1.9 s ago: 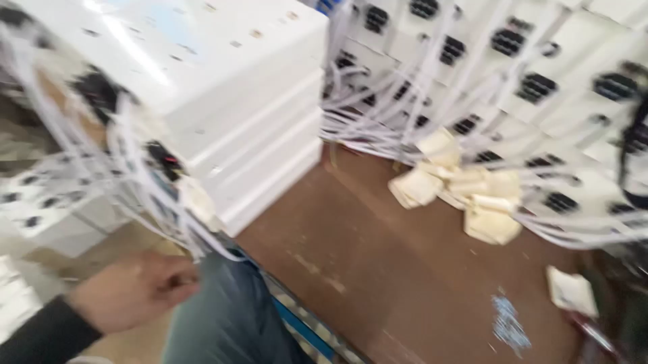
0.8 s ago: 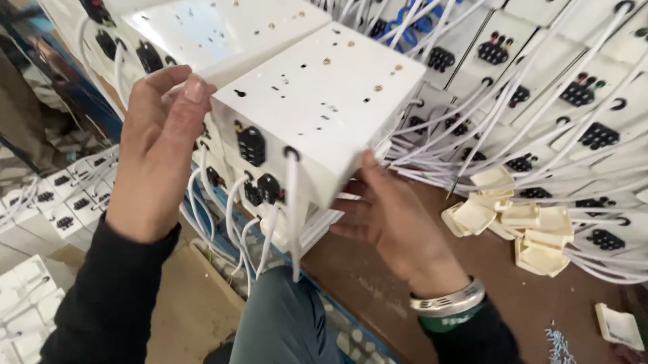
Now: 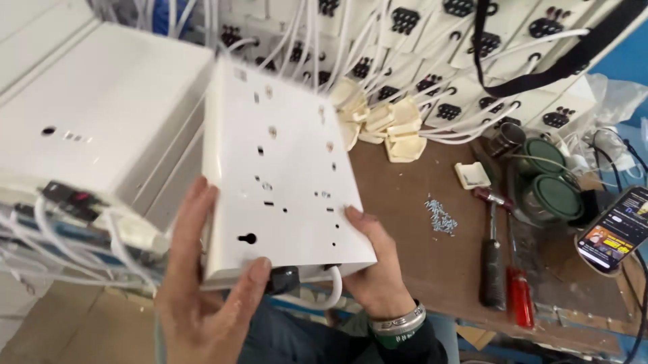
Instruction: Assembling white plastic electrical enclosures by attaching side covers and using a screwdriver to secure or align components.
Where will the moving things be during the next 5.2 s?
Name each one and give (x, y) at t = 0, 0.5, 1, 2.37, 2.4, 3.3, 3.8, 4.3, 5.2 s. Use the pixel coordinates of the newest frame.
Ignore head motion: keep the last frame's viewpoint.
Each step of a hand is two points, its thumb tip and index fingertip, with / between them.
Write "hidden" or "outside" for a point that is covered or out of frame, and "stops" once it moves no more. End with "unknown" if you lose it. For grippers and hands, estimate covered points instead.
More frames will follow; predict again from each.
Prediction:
white enclosure box with cable: (283, 180) (364, 151) (385, 148) (376, 160) stops
cream plastic terminal cover: hidden hidden hidden hidden hidden (463, 94) (393, 298) (367, 335) (337, 324)
red-handled screwdriver: (518, 281) (518, 281) (518, 281) (518, 281) (518, 281) (518, 281) (518, 281) (545, 276) (520, 323)
left hand: (264, 260)/(209, 193) (370, 212)/(364, 164) (409, 226)/(414, 176) (342, 337)/(340, 321) (342, 336)/(340, 323) unknown
right hand: (355, 209)/(324, 202) (387, 187)/(368, 179) (432, 192)/(407, 176) (455, 185)/(464, 174) (449, 176)/(457, 165) (468, 110)/(472, 104) (424, 308)/(419, 296) (535, 278)/(556, 270) (517, 331)/(520, 323)

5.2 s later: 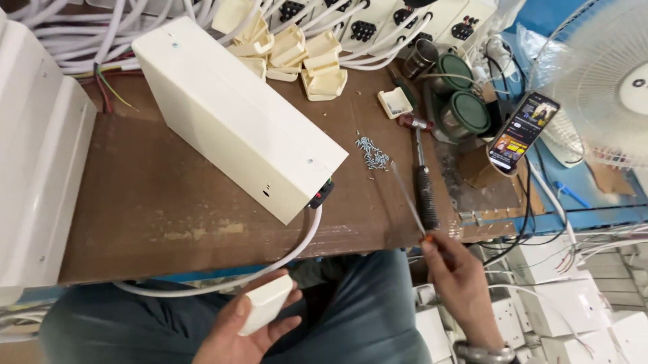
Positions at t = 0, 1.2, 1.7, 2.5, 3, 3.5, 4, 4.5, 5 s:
cream plastic terminal cover: (265, 303) (343, 252) (316, 255) (299, 256) (333, 251) (338, 216) (374, 257) (374, 245) (322, 241)
red-handled screwdriver: (429, 241) (388, 317) (388, 314) (390, 308) (415, 299) (427, 293) (416, 240) (412, 235) (412, 267)
small silver screw: hidden (305, 234) (314, 229) (287, 244) (338, 192) (358, 182) (387, 112) (333, 117) (324, 153)
left hand: (241, 295)/(276, 276) (336, 240)/(335, 218) (319, 242)/(316, 227) (292, 239)/(297, 235) (298, 239)/(333, 227) (325, 227)/(351, 221) (374, 277)/(383, 262) (348, 245)/(382, 246) (294, 249)/(321, 226)
right hand: (428, 249)/(429, 240) (385, 311)/(386, 312) unknown

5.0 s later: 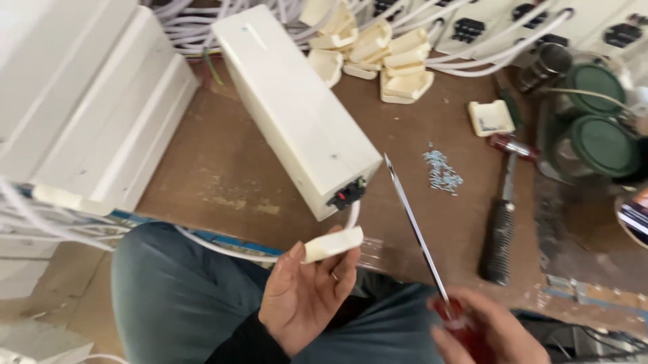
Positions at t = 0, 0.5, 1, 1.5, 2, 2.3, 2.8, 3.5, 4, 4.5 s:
cream plastic terminal cover: (332, 245) (319, 237) (351, 247) (372, 217) (358, 204) (355, 203) stops
red-handled screwdriver: (452, 311) (442, 358) (454, 360) (478, 321) (484, 296) (487, 301) (497, 311) (487, 299) (477, 306) (485, 305)
small silver screw: (386, 158) (349, 230) hidden hidden hidden hidden hidden hidden hidden hidden
left hand: (300, 243)/(341, 229) (281, 241)/(329, 222) (316, 247)/(357, 231) (340, 225)/(372, 210) (328, 217)/(367, 194) (324, 213)/(373, 194) (330, 214)/(371, 197) (385, 232)/(417, 216) (405, 230)/(432, 238) (398, 222)/(426, 232)
right hand: (446, 328)/(448, 299) (454, 361)/(440, 344) outside/(454, 338) (484, 335)/(483, 304) (492, 311)/(495, 277) (494, 314)/(494, 284) (501, 323)/(495, 287) (497, 310)/(490, 297) (483, 320)/(494, 296) (506, 310)/(486, 299)

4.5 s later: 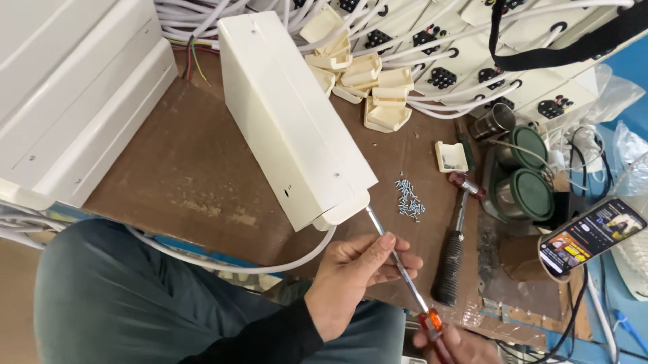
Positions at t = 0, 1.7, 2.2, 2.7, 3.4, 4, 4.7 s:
red-handled screwdriver: (431, 322) (436, 334) hidden hidden (415, 355) (397, 343) (408, 345)
small silver screw: hidden (422, 229) (374, 253) (376, 247) (360, 237) (331, 224) (344, 229)
left hand: (382, 238)/(404, 250) (371, 263)/(381, 260) (366, 248)/(380, 252) (364, 244)/(375, 247) (353, 241)/(364, 239) (306, 227)/(330, 213) (301, 225)/(328, 212)
right hand: (450, 327)/(432, 316) (440, 339)/(425, 335) unknown

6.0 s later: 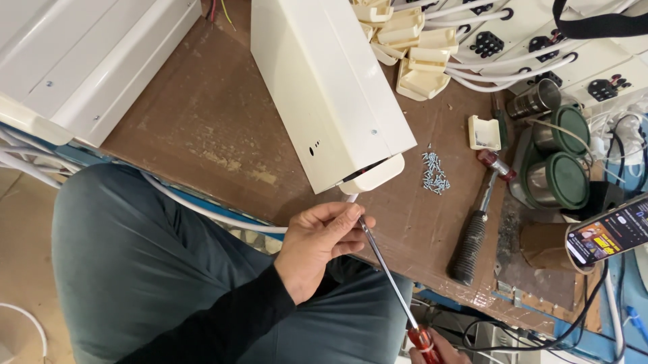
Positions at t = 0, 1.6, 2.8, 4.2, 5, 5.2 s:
red-handled screwdriver: (421, 338) (426, 299) hidden (406, 327) (421, 324) (406, 317)
small silver screw: (358, 214) (364, 202) hidden hidden hidden hidden
left hand: (351, 212)/(361, 213) (325, 198)/(354, 193) (352, 227)/(369, 240) (355, 226)/(364, 237) (359, 217)/(371, 221) (356, 220)/(366, 221)
right hand: (418, 346)/(423, 328) (422, 309)/(433, 290) unknown

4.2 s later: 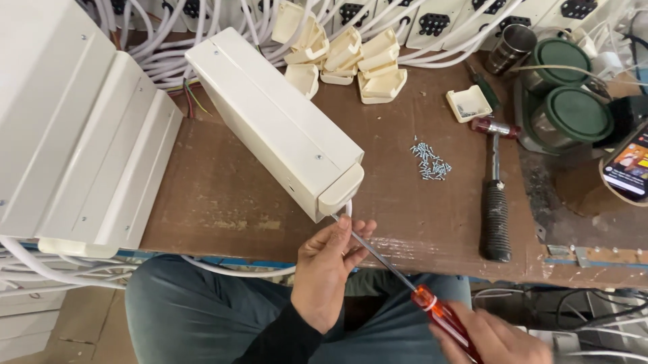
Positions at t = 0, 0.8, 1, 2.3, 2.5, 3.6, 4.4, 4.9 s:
red-handled screwdriver: (425, 298) (426, 289) (422, 289) (447, 270) (452, 274) (435, 274) (445, 231) (444, 239)
left hand: (341, 223)/(355, 229) (343, 213)/(358, 213) (343, 217)/(356, 214) (359, 210)/(368, 205) (361, 209)/(373, 205) (351, 208)/(361, 202) (353, 182)/(363, 179) (361, 190)/(368, 186)
right hand: (440, 326)/(455, 300) (433, 315)/(445, 288) (450, 293)/(425, 314) (463, 290)/(449, 286) (475, 288)/(458, 287) (433, 291)/(433, 282) (450, 237)/(455, 233) (448, 234)/(434, 255)

